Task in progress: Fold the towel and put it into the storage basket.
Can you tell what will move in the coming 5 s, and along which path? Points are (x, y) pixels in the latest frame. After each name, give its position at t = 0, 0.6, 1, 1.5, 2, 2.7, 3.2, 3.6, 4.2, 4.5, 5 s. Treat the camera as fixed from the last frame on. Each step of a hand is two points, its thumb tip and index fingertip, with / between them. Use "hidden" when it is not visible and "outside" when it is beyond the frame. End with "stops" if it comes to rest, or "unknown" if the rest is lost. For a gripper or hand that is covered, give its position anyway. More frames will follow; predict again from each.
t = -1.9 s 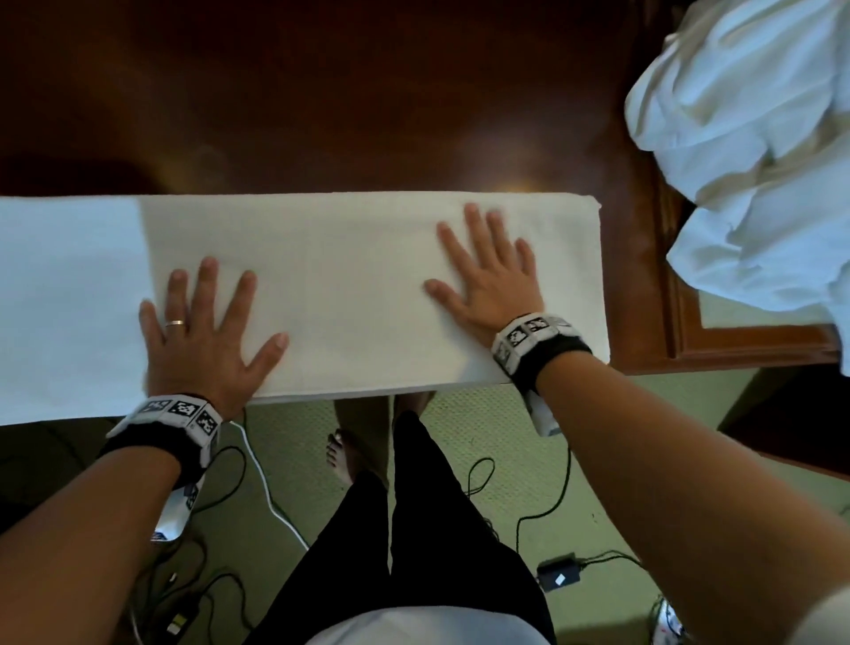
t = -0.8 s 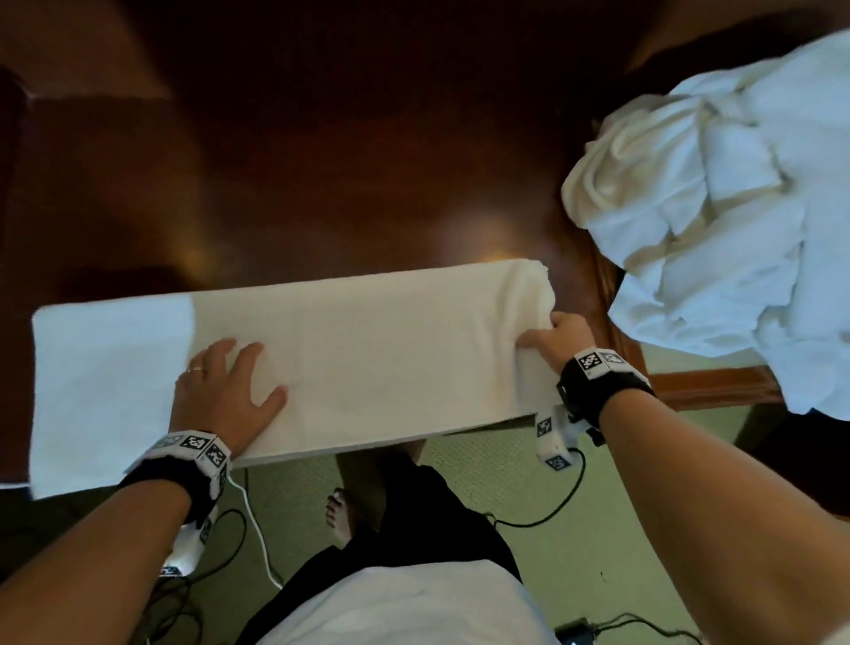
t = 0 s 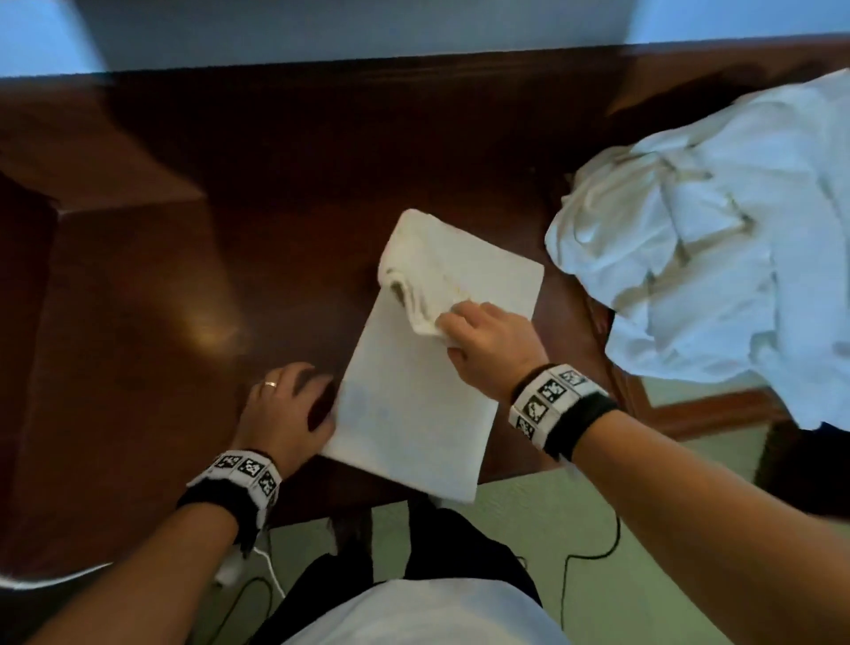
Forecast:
white hotel towel with gold lettering: (432, 352) (425, 369) (423, 383) (425, 386) (425, 391) (425, 391) (417, 412) (487, 422) outside outside outside
left hand: (328, 422)/(323, 392) (337, 455)/(353, 425) (324, 471)/(339, 448) (325, 477)/(346, 462) (393, 443)/(402, 384) (394, 368)/(386, 313) (386, 433)/(350, 417) (466, 409)/(431, 383) outside outside outside
right hand: (460, 340)/(450, 325) (474, 475)/(472, 451) (467, 518)/(466, 491) (473, 516)/(468, 485) (438, 419)/(457, 385) (486, 376)/(503, 344) (451, 444)/(493, 450) (540, 430)/(563, 436) outside outside outside

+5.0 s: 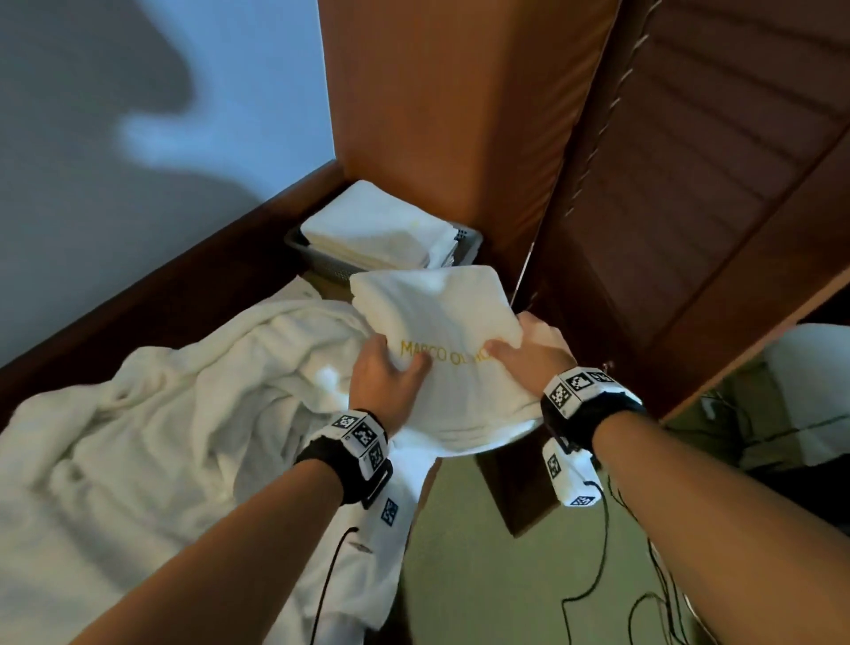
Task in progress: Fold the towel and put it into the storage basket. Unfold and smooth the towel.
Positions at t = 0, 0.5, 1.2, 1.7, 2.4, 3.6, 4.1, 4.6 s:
white hotel towel with gold lettering: (445, 352) (412, 230) (377, 192) (377, 208) stops
white hotel towel with gold lettering: hidden hidden hidden hidden hidden (43, 631) outside outside
left hand: (428, 353)/(406, 350) (413, 246)/(396, 253) (386, 200)/(374, 212) (378, 230)/(353, 237) (369, 230)/(333, 213) outside outside outside
right hand: (486, 342)/(508, 337) (443, 216)/(456, 207) (399, 180)/(405, 175) (424, 210)/(422, 193) (404, 240)/(400, 218) (89, 518)/(94, 493) outside/(22, 559) outside

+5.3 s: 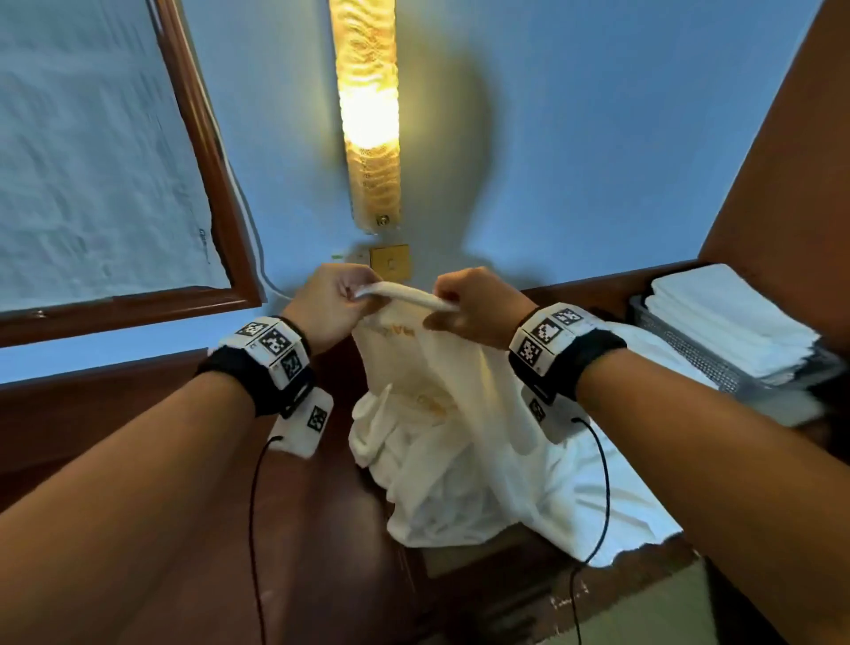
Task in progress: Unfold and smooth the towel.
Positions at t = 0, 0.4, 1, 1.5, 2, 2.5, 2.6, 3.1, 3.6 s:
white hotel towel with gold lettering: (452, 372) (370, 348) (327, 404) (322, 422) (387, 379) (463, 366) (467, 369) (410, 391) (209, 583)
left hand: (386, 300)/(384, 306) (226, 266)/(218, 283) (244, 260)/(252, 284) (213, 253)/(242, 267) (344, 211)/(358, 250) (438, 226)/(452, 255) (448, 226)/(460, 256) (378, 226)/(384, 273) (135, 317)/(168, 378)
right hand: (425, 322)/(440, 314) (477, 282)/(495, 288) (286, 281)/(294, 284) (412, 283)/(400, 270) (425, 292)/(446, 306) (465, 220)/(457, 229) (470, 206)/(476, 224) (526, 298)/(523, 318) (224, 346)/(267, 375)

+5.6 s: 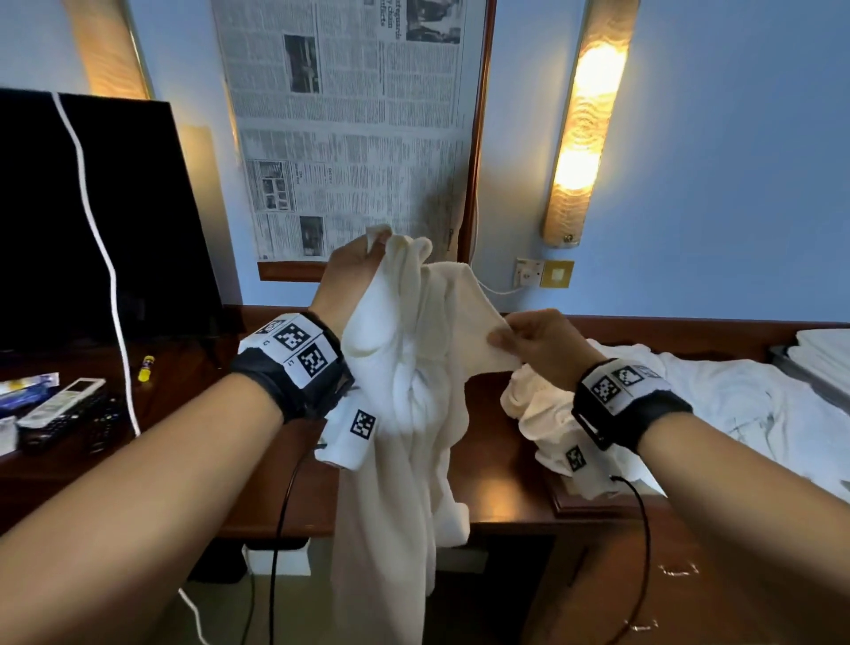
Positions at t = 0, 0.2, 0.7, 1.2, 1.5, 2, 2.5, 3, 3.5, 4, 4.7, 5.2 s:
white hotel towel with gold lettering: (398, 426) (416, 405) (453, 408) (448, 281) (439, 272) (404, 305) (445, 389) (450, 405) (426, 431) (385, 443) (353, 459) (386, 474)
left hand: (390, 236)/(386, 258) (412, 214)/(418, 236) (419, 181)/(402, 212) (420, 39)/(419, 64) (433, 52)/(441, 69) (410, 105)/(392, 130) (451, 217)/(446, 231) (394, 232)/(393, 254) (347, 259)/(355, 278) (403, 309)/(403, 325) (306, 270)/(301, 294) (415, 330)/(411, 348)
right hand: (488, 334)/(490, 348) (518, 322)/(518, 322) (515, 120)/(498, 125) (441, 11)/(440, 22) (443, 15)/(433, 27) (414, 83)/(401, 103) (434, 203)/(452, 211) (511, 393)/(517, 401) (568, 447)/(567, 450) (408, 340)/(422, 361) (500, 585)/(502, 601) (449, 409)/(453, 391)

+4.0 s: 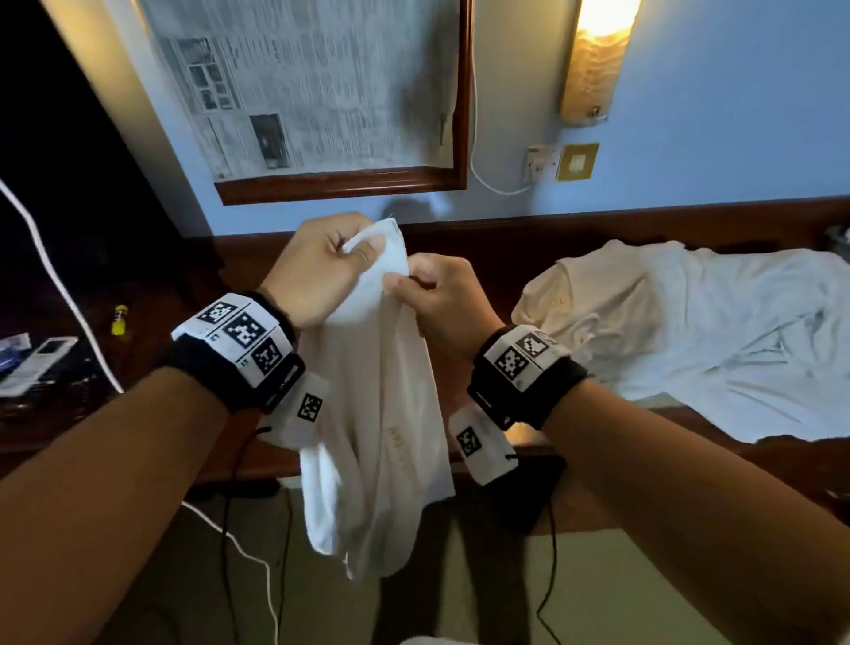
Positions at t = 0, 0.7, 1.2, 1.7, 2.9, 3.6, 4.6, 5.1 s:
white hotel towel with gold lettering: (372, 412) (342, 423) (376, 450) (409, 415) (501, 360) (495, 335) (489, 320) (488, 328)
left hand: (378, 237)/(378, 261) (233, 195)/(235, 230) (395, 266)/(393, 292) (376, 250)/(373, 257) (458, 288)/(457, 299) (484, 239)/(461, 228) (463, 248)/(471, 230) (476, 234)/(451, 241)
right hand: (389, 278)/(409, 304) (517, 524)/(520, 542) (450, 359)/(453, 334) (405, 211)/(409, 231) (534, 58)/(516, 69) (502, 32)/(487, 46) outside/(475, 11) outside/(496, 15)

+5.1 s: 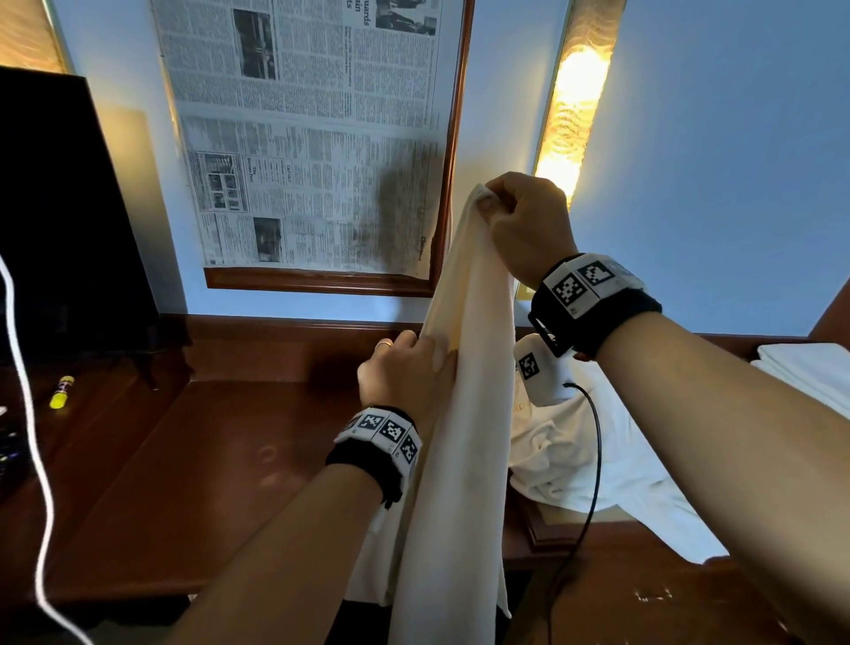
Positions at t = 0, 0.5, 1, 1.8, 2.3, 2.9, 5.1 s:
white hotel towel with gold lettering: (458, 432) (463, 420) (461, 420) (382, 510) (357, 480) (343, 589) (342, 465)
left hand: (451, 346)/(428, 349) (415, 345)/(413, 337) (404, 375)/(399, 396) (357, 349)/(367, 345) (166, 498)/(174, 500) (200, 521)/(148, 525) (222, 371)/(207, 376)
right hand: (489, 187)/(477, 194) (507, 191)/(496, 198) (513, 193)/(501, 198) (393, 349)/(377, 346) (450, 317)/(444, 313) (486, 432)/(481, 435) (455, 383)/(461, 381)

